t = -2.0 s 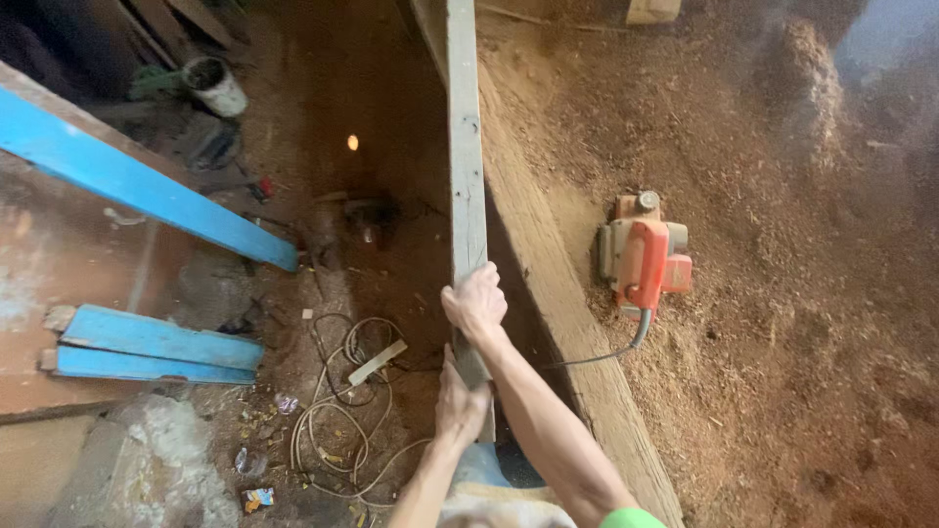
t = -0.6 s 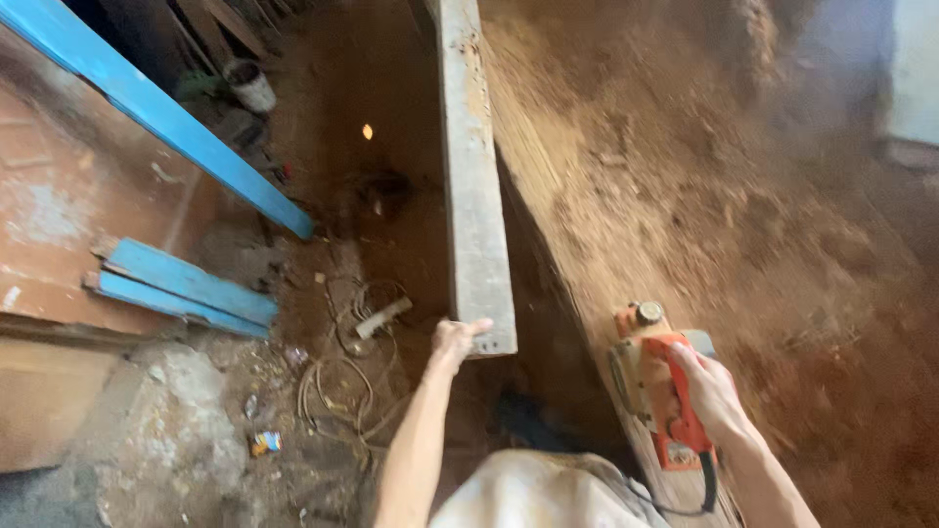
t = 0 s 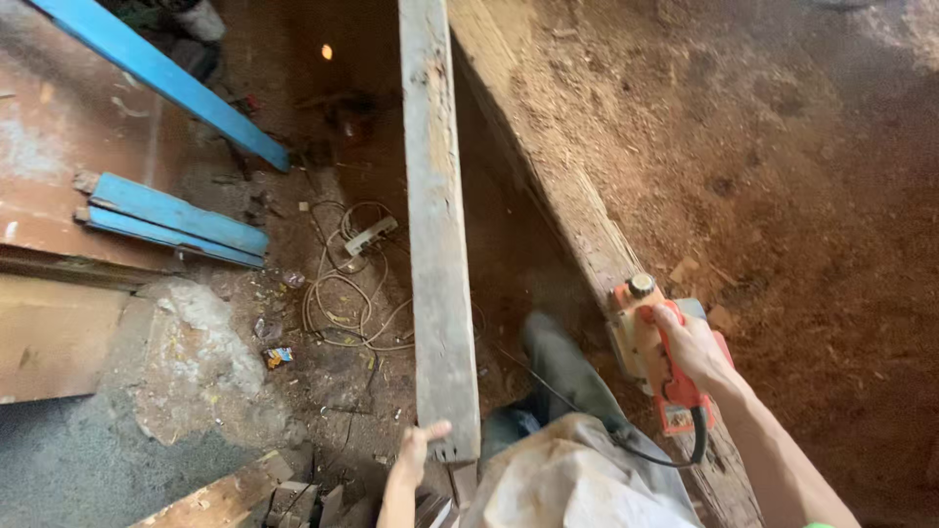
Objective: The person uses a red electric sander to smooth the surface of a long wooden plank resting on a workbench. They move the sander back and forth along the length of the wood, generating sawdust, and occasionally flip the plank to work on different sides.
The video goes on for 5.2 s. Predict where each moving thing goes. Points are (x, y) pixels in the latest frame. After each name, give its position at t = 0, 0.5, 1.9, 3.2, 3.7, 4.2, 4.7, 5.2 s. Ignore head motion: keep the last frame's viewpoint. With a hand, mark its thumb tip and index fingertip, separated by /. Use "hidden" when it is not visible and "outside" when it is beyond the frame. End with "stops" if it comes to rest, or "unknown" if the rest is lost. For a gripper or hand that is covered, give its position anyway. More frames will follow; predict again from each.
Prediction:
long gray wooden plank: (436, 205) (474, 229) (558, 219) (499, 251) (540, 254) (611, 154) (644, 261) (597, 273)
red electric sander (planer): (663, 352) (665, 376) (740, 436) (709, 416) (702, 426) (690, 415) (723, 448) (828, 456)
black power cord: (602, 425) (621, 455) (685, 502) (640, 486) hidden hidden hidden outside
left hand: (447, 426)/(447, 425) (526, 445)/(483, 418) (604, 401)/(579, 416) (561, 442)/(541, 474) (599, 453)/(595, 439) (594, 492)/(668, 362) (586, 448)/(628, 386) (624, 390)/(627, 383)
right hand: (657, 310)/(645, 316) (671, 333)/(661, 338) (722, 410)/(720, 418) (705, 405)/(702, 416) (700, 410)/(694, 415) (688, 394)/(680, 407) (733, 415)/(712, 417) (871, 442)/(834, 436)

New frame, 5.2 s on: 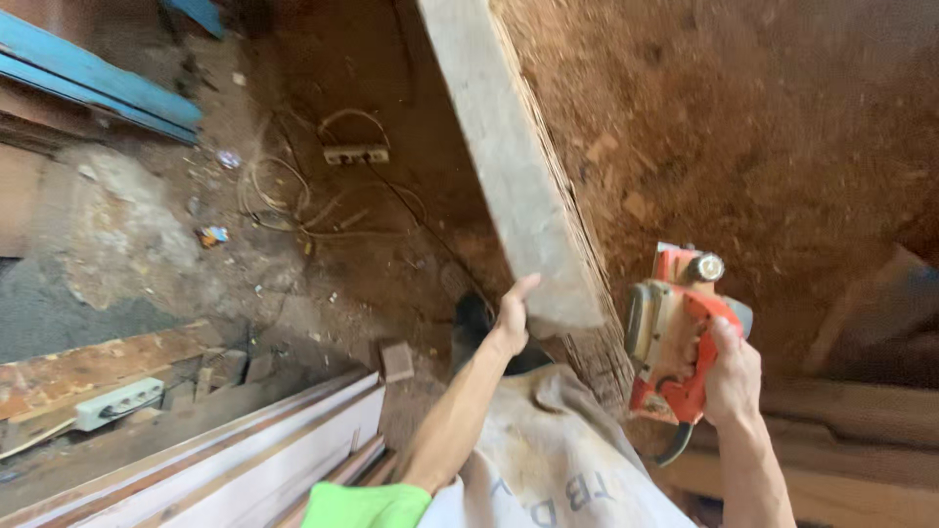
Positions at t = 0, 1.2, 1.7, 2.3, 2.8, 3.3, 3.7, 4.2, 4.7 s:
long gray wooden plank: (496, 139) (425, 29) stops
red electric sander (planer): (685, 334) (533, 125) (556, 229) outside (550, 262) (534, 220) (486, 71) (551, 254) (483, 61)
black power cord: (668, 458) (509, 277) (507, 331) (479, 119) (485, 210) (493, 321) (509, 193) (507, 333) (522, 228)
left hand: (534, 278)/(543, 275) (466, 282)/(458, 293) (499, 274)/(481, 277) (529, 262)/(512, 262) (565, 192)/(559, 185) (558, 174)/(534, 179) (452, 164)/(461, 169) (489, 270)/(487, 270) (475, 279)/(487, 288)
right hand: (719, 321)/(696, 319) (516, 100)/(501, 84) (554, 237)/(563, 241) outside (556, 275)/(566, 246) (533, 228)/(544, 200) (484, 50)/(494, 26) (559, 270)/(567, 238) (477, 29)/(491, 5)

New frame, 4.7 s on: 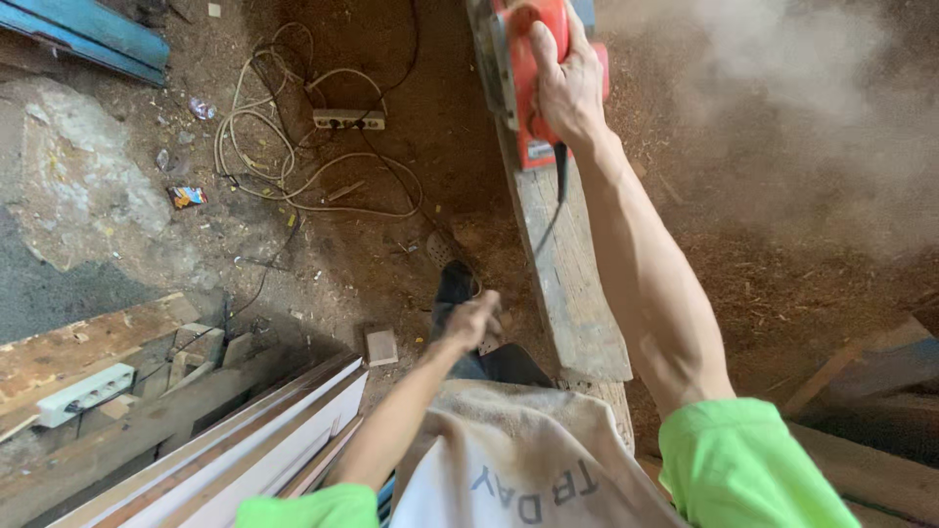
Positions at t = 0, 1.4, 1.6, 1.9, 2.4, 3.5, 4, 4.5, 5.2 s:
red electric sander (planer): (538, 70) (553, 91) (591, 239) (618, 384) (569, 122) (495, 56) outside (578, 304) outside
black power cord: (543, 242) (490, 282) (476, 347) (528, 418) (500, 285) (479, 280) (458, 174) (486, 340) (490, 94)
left hand: (489, 299)/(498, 301) (389, 272)/(391, 285) (420, 275)/(419, 285) (477, 322)/(466, 329) (399, 295)/(405, 305) (394, 257)/(395, 274) (388, 243)/(391, 255) (451, 257)/(418, 269) (547, 163)/(479, 168)
right hand: (540, 31)/outside (557, 68)/(574, 43) (601, 268)/(625, 224) (625, 435)/(648, 392) (569, 97)/(573, 76) (491, 48)/(510, 13) outside (588, 332)/(603, 298) outside

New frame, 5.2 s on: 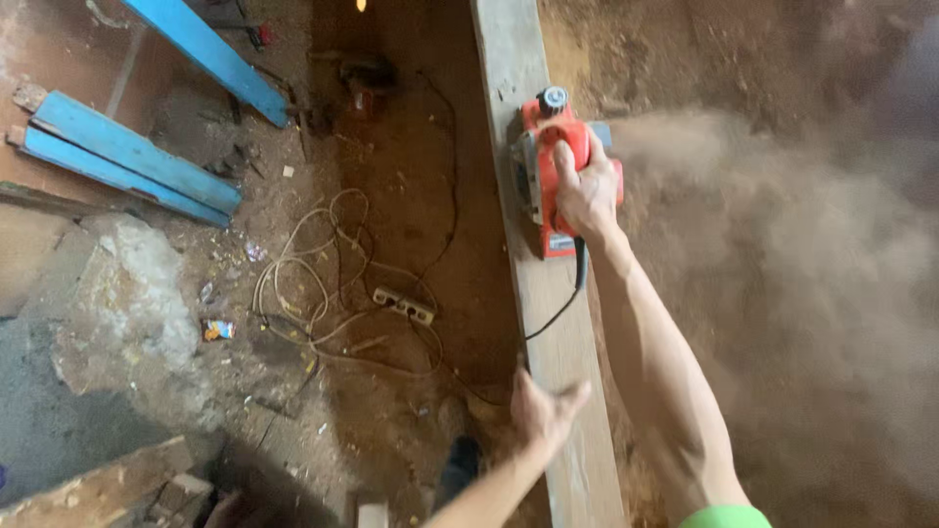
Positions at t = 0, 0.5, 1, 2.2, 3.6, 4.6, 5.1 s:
red electric sander (planer): (562, 173) (535, 88) (576, 272) (581, 292) outside (527, 164) (584, 386)
black power cord: (546, 326) (524, 220) (562, 405) (557, 390) outside (483, 325) (483, 438)
left hand: (591, 384)/(518, 363) (593, 405)/(519, 390) (574, 463)/(530, 393) (545, 451)/(539, 431) (421, 511)/(430, 486) (376, 417)/(366, 426) (394, 359)/(382, 380)
right hand: (559, 145)/(572, 125) (538, 43)/(542, 35) (587, 259)/(579, 236) (586, 276)/(586, 271) outside (529, 139)/(544, 123) (594, 414)/(610, 386)

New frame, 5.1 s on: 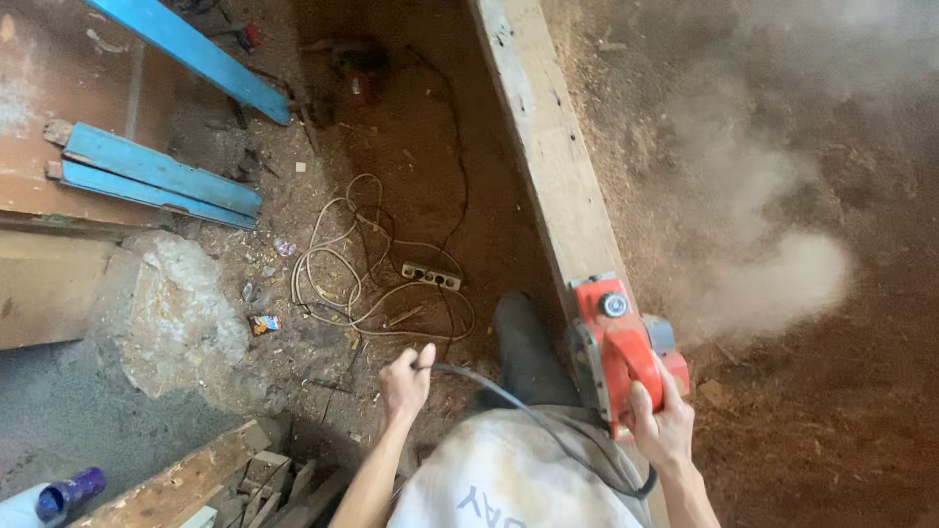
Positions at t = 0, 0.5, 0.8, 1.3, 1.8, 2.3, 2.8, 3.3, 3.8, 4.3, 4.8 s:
red electric sander (planer): (621, 352) (583, 126) (544, 9) (575, 110) (558, 122) (535, 51) (558, 209) outside (486, 7) (546, 199) (509, 24)
black power cord: (525, 409) (533, 319) (479, 199) (494, 301) (500, 316) (498, 240) (507, 369) (463, 171) (478, 221) (490, 342) (474, 206)
left hand: (429, 347)/(420, 368) (448, 269)/(443, 293) (439, 251)/(445, 274) (416, 259)/(420, 282) (434, 254)/(438, 273) (418, 257)/(429, 281) (436, 263)/(431, 284) (421, 260)/(425, 283) (397, 261)/(402, 283) (415, 267)/(411, 288) (391, 270)/(393, 294)
right hand: (633, 379)/(646, 349) (583, 108)/(601, 84) outside (588, 119)/(593, 98) (571, 118)/(569, 100) (540, 29)/(537, 24) (573, 224)/(572, 210) outside outside (558, 211)/(564, 190) outside

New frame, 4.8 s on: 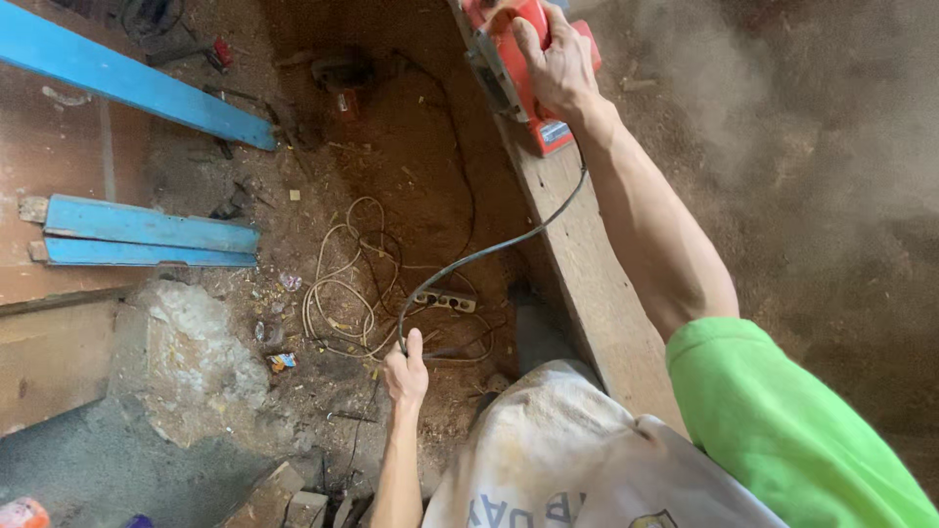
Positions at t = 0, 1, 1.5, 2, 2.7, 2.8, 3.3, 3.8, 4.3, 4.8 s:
red electric sander (planer): (524, 66) (602, 193) outside (560, 175) outside outside outside (551, 104) outside (547, 67)
black power cord: (491, 249) (495, 366) (441, 192) (488, 369) (510, 224) (506, 185) (460, 148) (499, 204) (492, 26) (580, 171)
left hand: (412, 333)/(416, 355) (328, 288)/(357, 298) (357, 284)/(383, 295) (344, 279)/(368, 287) (417, 172)/(430, 198) (420, 177)/(431, 199) (352, 162)/(371, 185) (480, 133)/(471, 138) (520, 160)/(499, 146) (528, 199)/(514, 147)
right hand: (520, 30)/(533, 5) (611, 196)/(616, 166) outside (567, 181)/(565, 159) outside outside outside (563, 116)/(579, 94) outside (558, 77)/(561, 54)

